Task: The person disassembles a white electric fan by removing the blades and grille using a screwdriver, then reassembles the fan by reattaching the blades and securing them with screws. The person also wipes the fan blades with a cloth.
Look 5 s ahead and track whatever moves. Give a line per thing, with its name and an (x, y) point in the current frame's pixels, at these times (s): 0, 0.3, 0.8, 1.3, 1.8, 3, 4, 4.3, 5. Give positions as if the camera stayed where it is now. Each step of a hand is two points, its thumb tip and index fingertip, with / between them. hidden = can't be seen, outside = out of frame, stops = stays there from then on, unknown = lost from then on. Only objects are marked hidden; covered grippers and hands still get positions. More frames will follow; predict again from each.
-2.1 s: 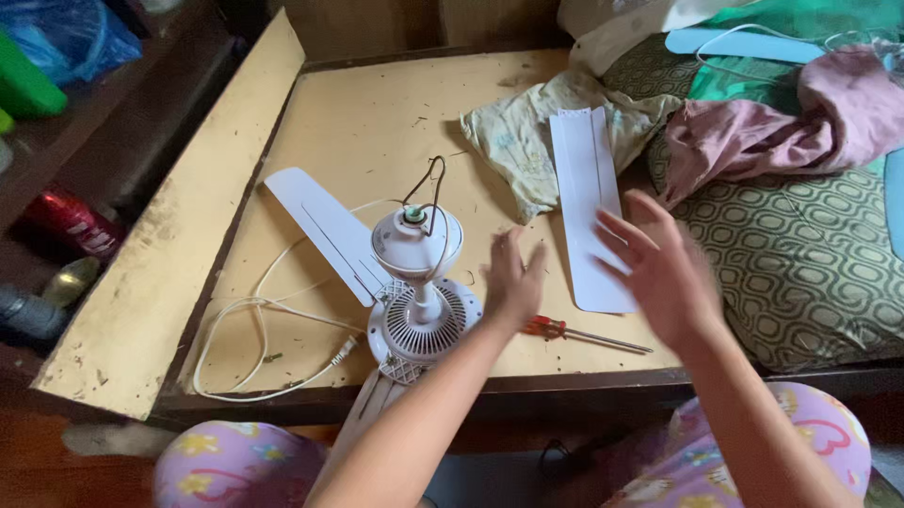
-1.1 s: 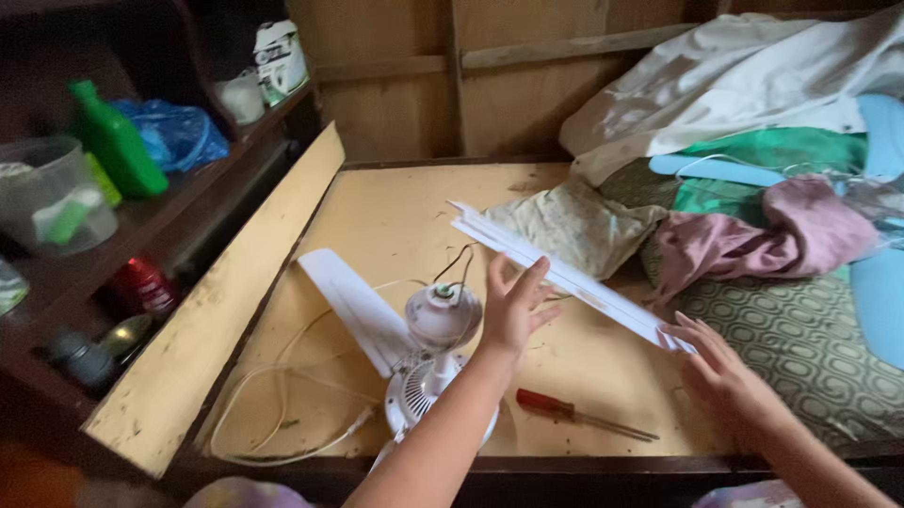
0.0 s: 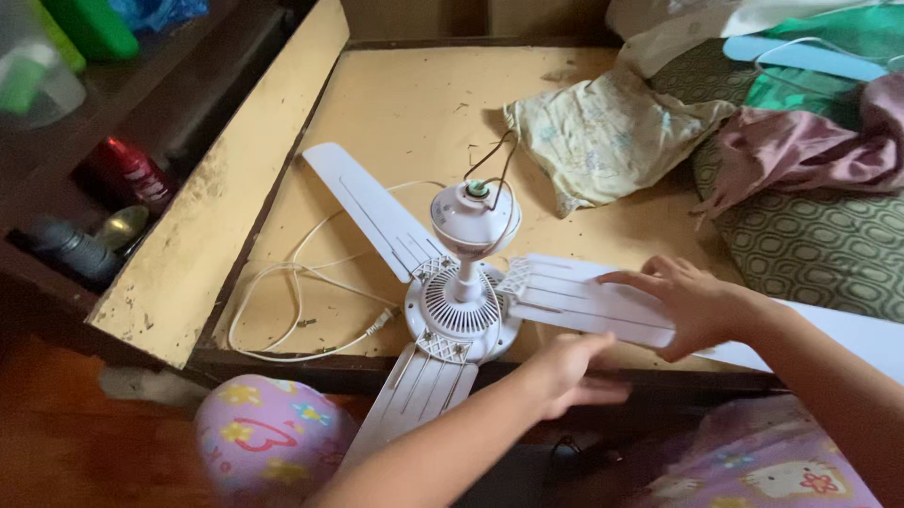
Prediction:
white fan blade with sticker mark: (727, 325) (733, 312) (734, 302) (734, 304) (722, 305) (699, 304) (715, 284) (692, 280) (646, 302)
white ceiling fan with cord: (463, 296) (463, 296) (468, 304) (476, 320) (476, 321) (477, 324) (470, 311) (462, 317) (470, 319)
left hand: (608, 338)/(615, 340) (480, 276)/(435, 253) (488, 274)/(476, 291) (494, 288)/(485, 309) (495, 288)/(487, 311) (495, 290)/(486, 315) (485, 280)/(477, 303) (477, 285)/(462, 310) (332, 292)/(331, 286)
right hand: (664, 358)/(594, 279) (689, 353)/(618, 258) (692, 357)/(619, 270) (717, 351)/(625, 271) (700, 359)/(612, 277) (547, 336)/(535, 312) (544, 333)/(529, 301) (532, 331)/(521, 302) (528, 335)/(514, 312)

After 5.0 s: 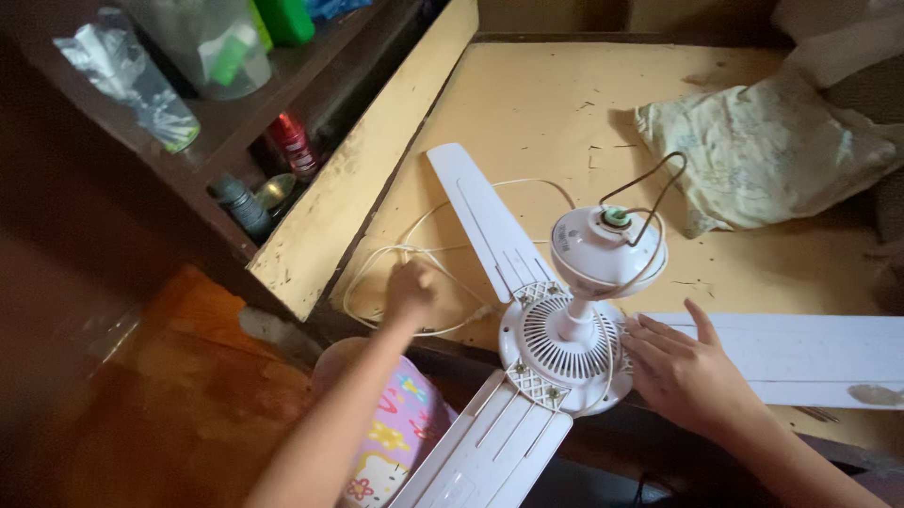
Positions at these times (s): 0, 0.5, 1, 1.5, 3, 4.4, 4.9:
white fan blade with sticker mark: (805, 360) (898, 364) outside outside (866, 359) (861, 359) (859, 346)
left hand: (431, 282)/(432, 275) (490, 309)/(483, 297) (640, 327)/(645, 326) (620, 318)/(625, 313) (603, 325)/(569, 327) (601, 330)/(599, 312) (601, 330)/(596, 316)
right hand: (639, 367)/(625, 338) (657, 363)/(647, 324) (697, 347)/(693, 340) (703, 347)/(696, 329) (660, 358)/(632, 323) (640, 331)/(640, 320) (646, 324)/(647, 315)

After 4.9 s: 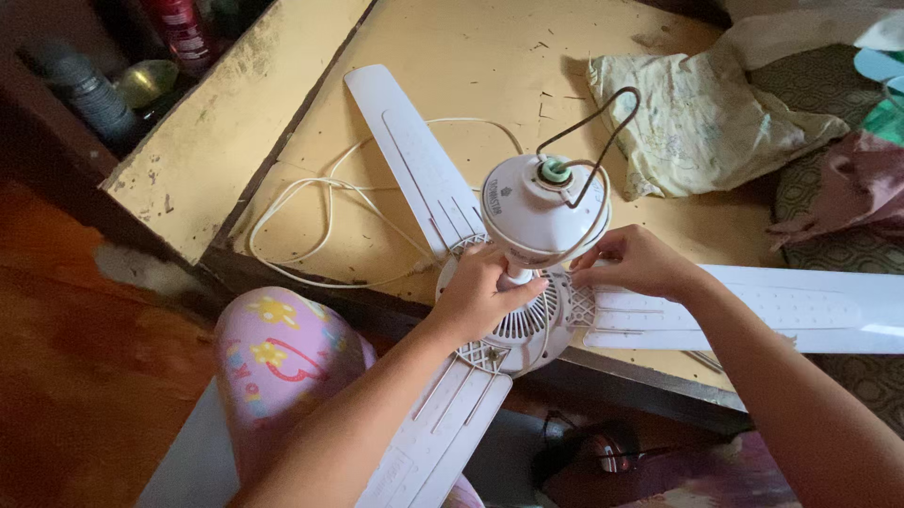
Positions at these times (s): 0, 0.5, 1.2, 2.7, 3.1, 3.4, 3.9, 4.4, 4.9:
white fan blade with sticker mark: (763, 308) (765, 311) (756, 308) (684, 304) (678, 308) (670, 308) (745, 305) (736, 299) (750, 302)
right hand: (580, 281)/(580, 272) (574, 280)/(576, 273) (581, 275)/(567, 254) (578, 271)/(578, 257) (574, 271)/(568, 256) (569, 268)/(561, 244) (570, 272)/(584, 263) (567, 275)/(572, 244) (566, 278)/(572, 271)

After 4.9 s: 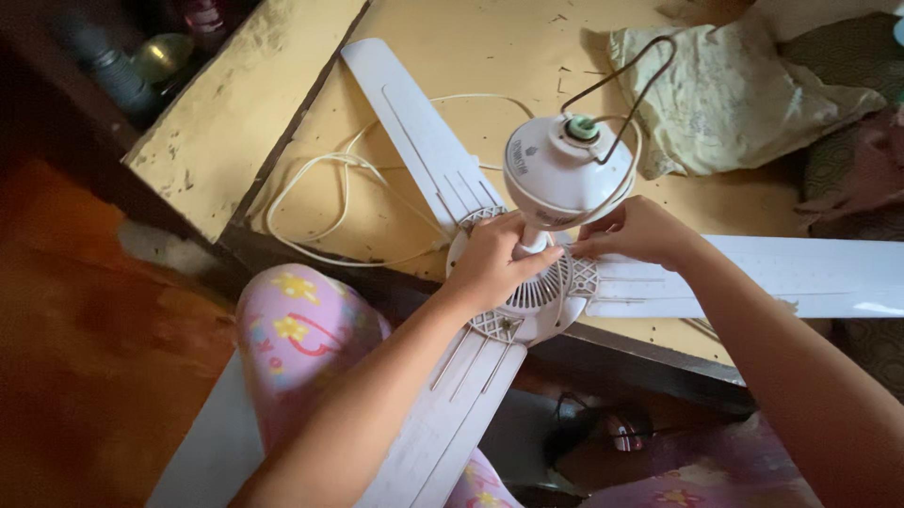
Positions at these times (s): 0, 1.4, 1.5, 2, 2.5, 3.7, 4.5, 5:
white fan blade with sticker mark: (770, 275) outside outside outside (861, 277) (851, 259) stops
red-handled screwdriver: (698, 326) (698, 326) (698, 326) (725, 337) (861, 268) (637, 169) (635, 182) (641, 193)
right hand: (581, 254)/(586, 247) (688, 340)/(721, 296) (672, 341)/(691, 317) (718, 356)/(712, 316) (803, 295)/(765, 290) (612, 183)/(645, 111) (615, 169)/(650, 120) (640, 202)/(641, 159)

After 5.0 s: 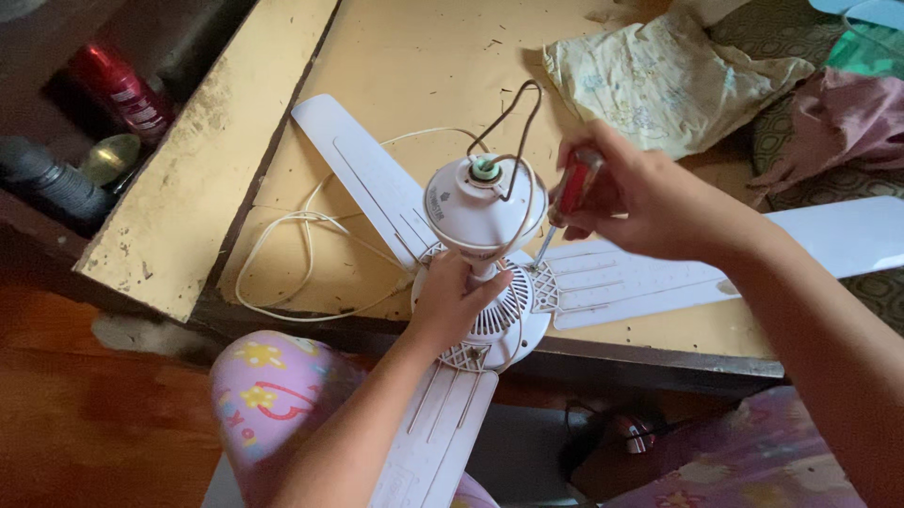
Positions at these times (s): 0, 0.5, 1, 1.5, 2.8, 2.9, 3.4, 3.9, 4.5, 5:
left hand: (507, 277)/(496, 269) (509, 276)/(494, 268) (507, 276)/(497, 262) (503, 277)/(492, 271) (510, 275)/(500, 265) (511, 276)/(486, 287) (512, 276)/(498, 271) (507, 275)/(499, 268) (509, 272)/(491, 273) (513, 274)/(491, 271)
right hand: (571, 215)/(563, 174) (527, 189)/(570, 134) (551, 189)/(534, 139) (545, 166)/(580, 142) (561, 186)/(591, 162) (557, 183)/(599, 168) (566, 192)/(551, 141) (558, 173)/(545, 133) (555, 174)/(570, 139) (574, 186)/(582, 162)

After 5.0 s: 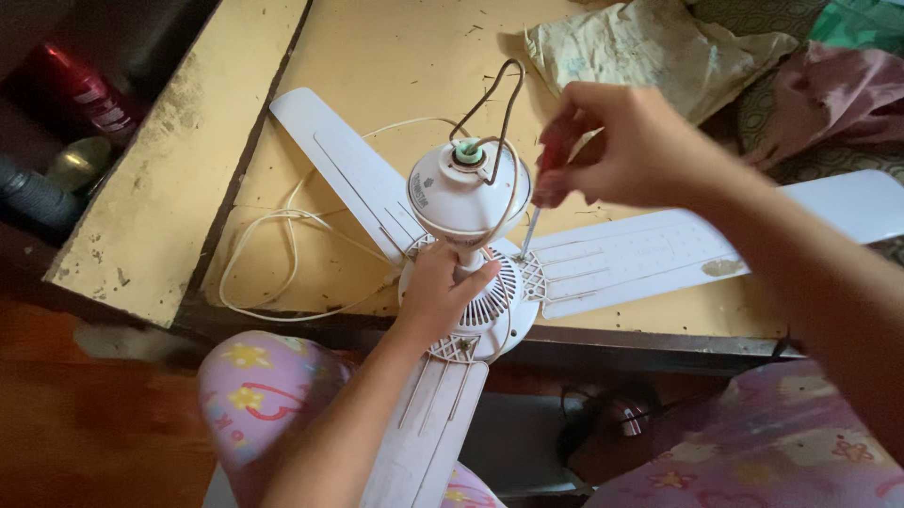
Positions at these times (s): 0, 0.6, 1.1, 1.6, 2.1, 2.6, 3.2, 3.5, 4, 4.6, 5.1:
red-handled screwdriver: (544, 186) (538, 192) (540, 181) (530, 187) (538, 188) (544, 181) (532, 181) (537, 199) (529, 166) (537, 183) (541, 190)
left hand: (495, 267)/(474, 264) (493, 269)/(476, 273) (493, 267)/(467, 284) (488, 268)/(477, 270) (488, 269)/(473, 277) (493, 264)/(480, 266) (495, 264)/(482, 267) (498, 269)/(481, 270) (491, 264)/(482, 265) stops
right hand: (551, 174)/(558, 149) (555, 183)/(533, 160) (529, 160)/(537, 117) (512, 178)/(547, 141) (559, 169)/(527, 132) (543, 156)/(524, 123) (518, 166)/(550, 124) (559, 192)/(523, 161) (526, 148)/(533, 92) (527, 159)/(549, 136) (562, 179)/(534, 168)

